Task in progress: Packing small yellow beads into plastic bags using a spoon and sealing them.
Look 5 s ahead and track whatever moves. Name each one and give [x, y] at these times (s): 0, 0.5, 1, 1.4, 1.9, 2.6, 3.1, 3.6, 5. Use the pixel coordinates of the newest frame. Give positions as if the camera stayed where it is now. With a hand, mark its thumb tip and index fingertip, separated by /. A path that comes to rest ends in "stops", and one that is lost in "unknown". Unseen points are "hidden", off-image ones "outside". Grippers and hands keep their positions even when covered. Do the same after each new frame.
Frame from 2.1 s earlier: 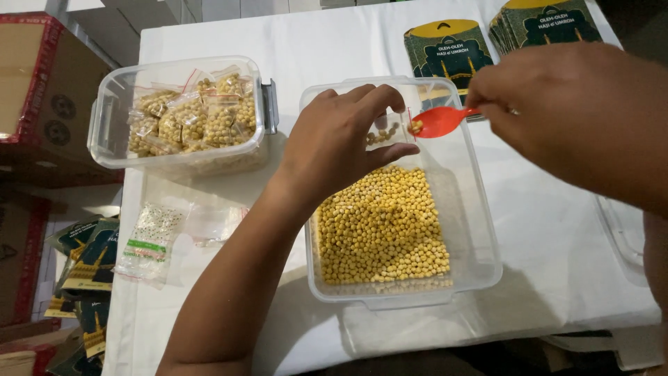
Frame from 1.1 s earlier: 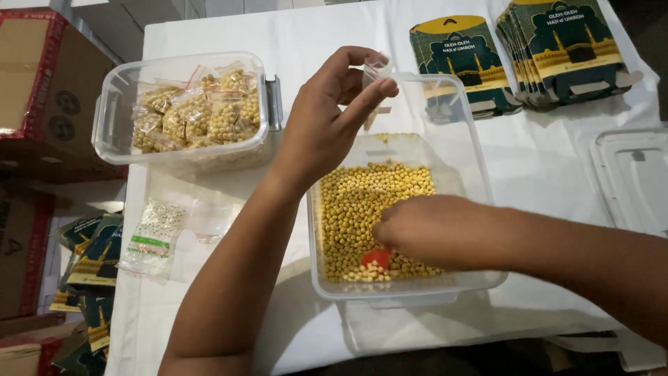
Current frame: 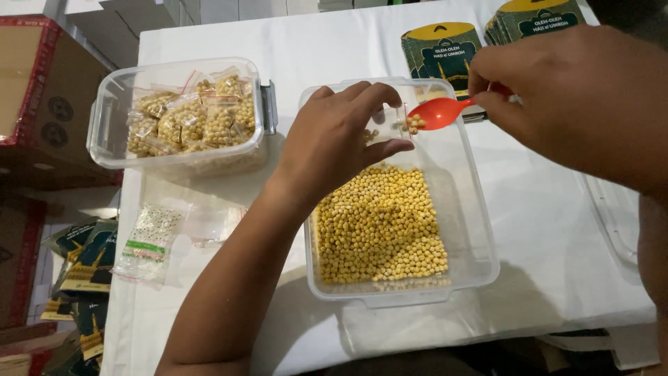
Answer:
red plastic spoon: [457, 107] [466, 109] [373, 252] [426, 176] [456, 112] [470, 99] [452, 113] [404, 192] [459, 104]
small clear zip bag: [384, 127] [372, 115] [367, 104] [376, 119] [384, 131] [382, 123] [380, 131] [377, 114] [385, 125]
left hand: [411, 150]/[392, 108] [403, 130]/[387, 97] [391, 107]/[374, 90] [410, 141]/[391, 101] [413, 155]/[390, 112] [406, 140]/[388, 104] [413, 150]/[393, 110] [400, 128]/[384, 98] [414, 146]/[394, 108]
right hand: [486, 91]/[491, 96] [484, 103]/[507, 130] [390, 241]/[390, 250] [446, 175]/[442, 175] [483, 103]/[487, 99] [493, 90]/[501, 89] [474, 94]/[490, 99] [414, 180]/[413, 203] [483, 99]/[489, 95]

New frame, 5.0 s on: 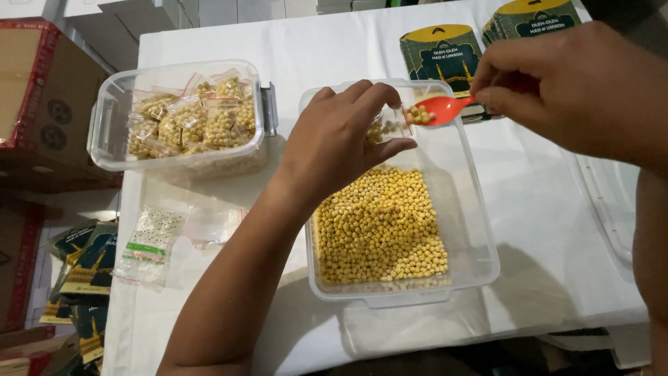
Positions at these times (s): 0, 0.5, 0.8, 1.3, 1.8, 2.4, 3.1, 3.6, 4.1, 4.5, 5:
red plastic spoon: [459, 104] [470, 101] [457, 107] [402, 203] [382, 235] stops
small clear zip bag: [386, 125] [384, 125] [386, 129] [379, 116] [375, 114] [388, 121] [388, 122] [202, 52] [162, 115] [162, 103] [162, 103]
left hand: [415, 146]/[394, 109] [411, 140]/[393, 108] [414, 150]/[393, 111] [409, 129]/[377, 104] [406, 125]/[372, 98] [382, 100]/[375, 102] [381, 105]/[369, 102] [169, 19]/[174, 35] [154, 96]/[148, 73] [166, 107]/[161, 80] [205, 246]/[206, 241]
right hand: [483, 99]/[489, 96] [493, 92]/[495, 92] [477, 100]/[491, 106] [420, 187]/[417, 198] [400, 105]/[402, 107] [400, 95]/[402, 98] [408, 101]/[412, 106] [385, 111]/[387, 95] [379, 125]/[379, 119] [376, 131]/[378, 125] [376, 129]/[381, 120]

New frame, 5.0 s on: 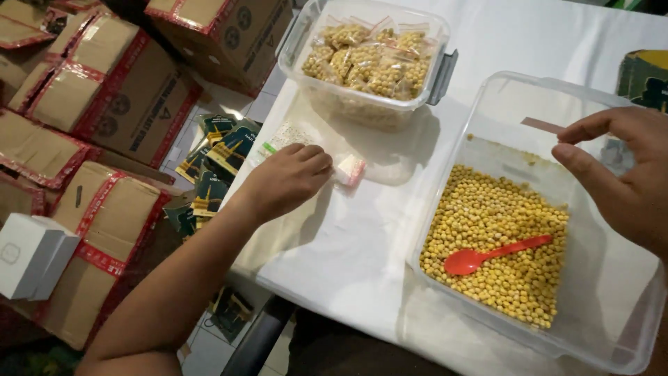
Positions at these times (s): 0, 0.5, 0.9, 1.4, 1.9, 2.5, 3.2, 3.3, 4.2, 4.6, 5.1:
red plastic spoon: [493, 254] [493, 254] [493, 254] [493, 254] [493, 254] [493, 254] [493, 254] [493, 254] [493, 254] [488, 279] [479, 295]
small clear zip bag: [336, 169] [335, 154] [554, 135] [615, 102] [647, 111] [622, 126] [638, 134] [640, 135] [631, 109] [620, 113] [622, 112]
left hand: [323, 176]/[327, 173] [329, 148]/[332, 153] [521, 134]/[536, 131] [644, 84]/outside [644, 124]/[593, 139] [596, 137]/[583, 132] [628, 149]/outside [636, 146]/outside [642, 132]/[650, 95] [631, 137]/[639, 100] [628, 141]/[641, 94]
right hand: [559, 143]/[570, 137] [558, 143]/[568, 136] [577, 186]/[581, 145] [646, 120]/[637, 123] [608, 134]/[611, 144] [632, 135]/[635, 153] [645, 128]/[641, 134] [640, 127]/[645, 138] [569, 215]/[557, 208] [528, 274]/[521, 277] [523, 308]/[520, 309]

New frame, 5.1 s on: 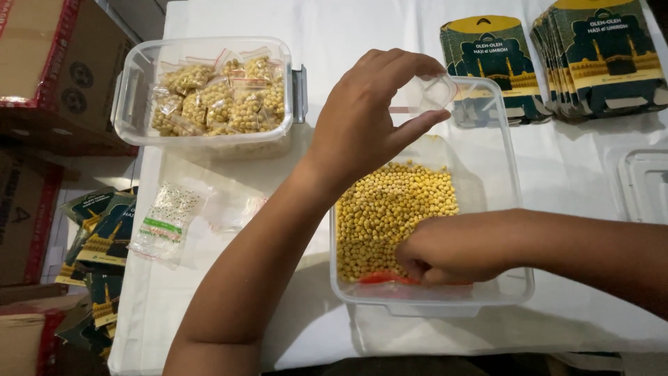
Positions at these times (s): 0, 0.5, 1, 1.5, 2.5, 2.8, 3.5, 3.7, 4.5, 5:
red plastic spoon: [402, 280] [384, 214] [382, 254] [472, 182] [532, 118] [552, 105] [405, 249] [432, 223] [538, 118] [537, 117]
small clear zip bag: [433, 92] [433, 92] [436, 90] [428, 106] [428, 133] [430, 125] [433, 86] [429, 86] [435, 128] [433, 131]
left hand: [447, 113]/[439, 74] [448, 112]/[439, 74] [448, 109]/[440, 73] [444, 127]/[439, 94] [444, 153]/[448, 115] [448, 143]/[446, 107] [450, 102]/[434, 72] [448, 102]/[434, 72] [456, 153]/[447, 111] [457, 154]/[448, 112]
right hand: [438, 275]/[437, 277] [409, 221]/[402, 225] [393, 248]/[403, 257] [482, 179]/[488, 188] [540, 115]/[548, 120] [568, 110]/[588, 140] [411, 240]/[414, 249] [437, 216]/[446, 227] [549, 114]/[545, 110] [552, 105]/[551, 107]

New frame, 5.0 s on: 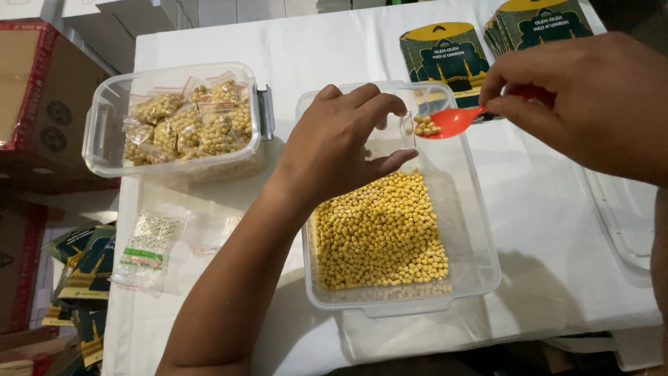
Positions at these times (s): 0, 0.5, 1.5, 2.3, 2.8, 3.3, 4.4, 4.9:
red plastic spoon: [470, 114] [466, 105] [406, 205] [472, 112] [470, 115] [472, 106] [397, 202] [378, 250]
small clear zip bag: [389, 136] [386, 136] [373, 95] [391, 133] [391, 134] [391, 132] [372, 93] [378, 106]
left hand: [414, 155]/[401, 116] [411, 149]/[399, 112] [398, 108]/[381, 79] [417, 152]/[403, 114] [417, 151]/[402, 115] [416, 149]/[403, 113] [394, 102]/[380, 78] [402, 118]/[389, 87]
right hand: [494, 101]/[495, 103] [493, 96]/[495, 101] [422, 201]/[423, 208] [490, 110]/[493, 112] [491, 109]/[496, 111] [490, 101]/[503, 107] [414, 196]/[406, 202] [405, 233]/[399, 245]

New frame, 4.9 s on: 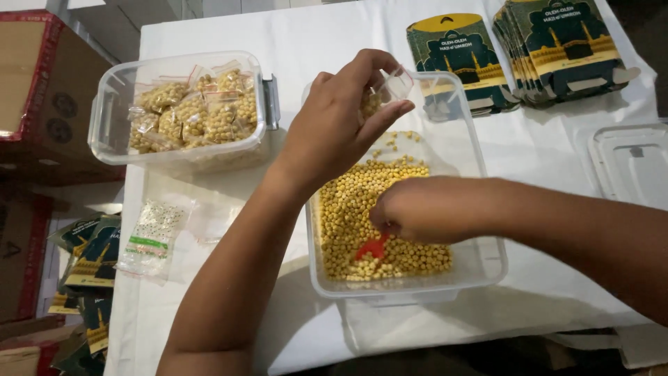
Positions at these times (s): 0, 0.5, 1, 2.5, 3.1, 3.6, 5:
red plastic spoon: [381, 241] [462, 152] [475, 94] [469, 143] [477, 92] [418, 200] [389, 220]
small clear zip bag: [384, 93] [392, 110] [394, 121] [399, 114] [399, 118] [390, 108] [401, 113]
left hand: [409, 105]/[395, 74] [416, 129]/[400, 97] [422, 138]/[406, 101] [423, 133]/[407, 95] [427, 137]/[408, 97] [422, 128]/[389, 90] [402, 95]/[386, 96]
right hand: [409, 225]/[403, 237] [485, 149]/[474, 148] [498, 85]/[503, 87] [492, 138]/[482, 135] [495, 83]/[503, 85] [435, 186]/[427, 193] [407, 89]/[410, 90]

